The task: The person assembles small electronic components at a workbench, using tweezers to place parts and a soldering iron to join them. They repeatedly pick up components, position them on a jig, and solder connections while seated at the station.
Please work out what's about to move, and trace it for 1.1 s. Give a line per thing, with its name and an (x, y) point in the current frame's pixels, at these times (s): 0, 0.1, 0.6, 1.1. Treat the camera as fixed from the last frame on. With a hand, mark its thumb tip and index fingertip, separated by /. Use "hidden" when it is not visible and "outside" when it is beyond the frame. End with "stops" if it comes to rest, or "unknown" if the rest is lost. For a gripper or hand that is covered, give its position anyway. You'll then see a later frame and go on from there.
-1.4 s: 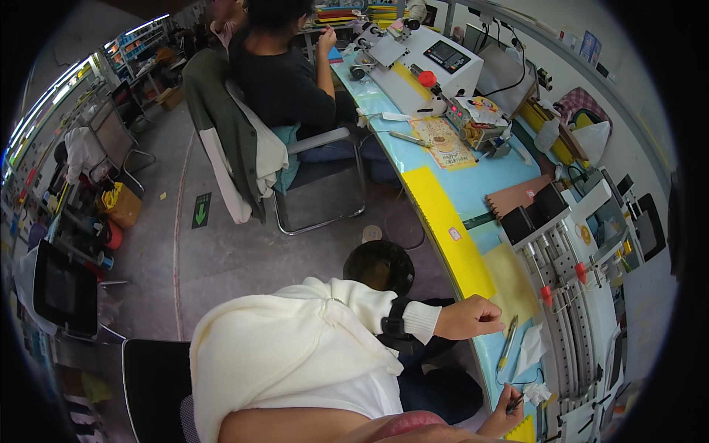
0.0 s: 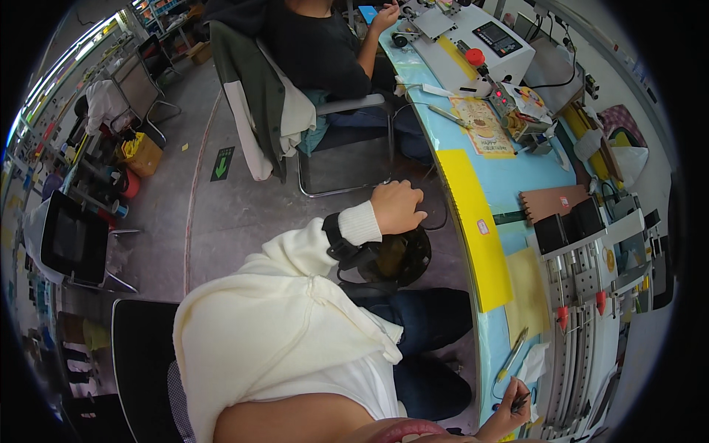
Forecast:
small dark metal tweezers: (518, 403) (519, 401) (524, 364) (515, 361)
left hand: (425, 208)/(409, 208) (432, 209)/(421, 204) (525, 285)/(531, 268) (553, 313)/(562, 306)
right hand: (516, 379)/(512, 381) (518, 375)/(514, 376) (523, 355)/(529, 353) (513, 349)/(520, 356)

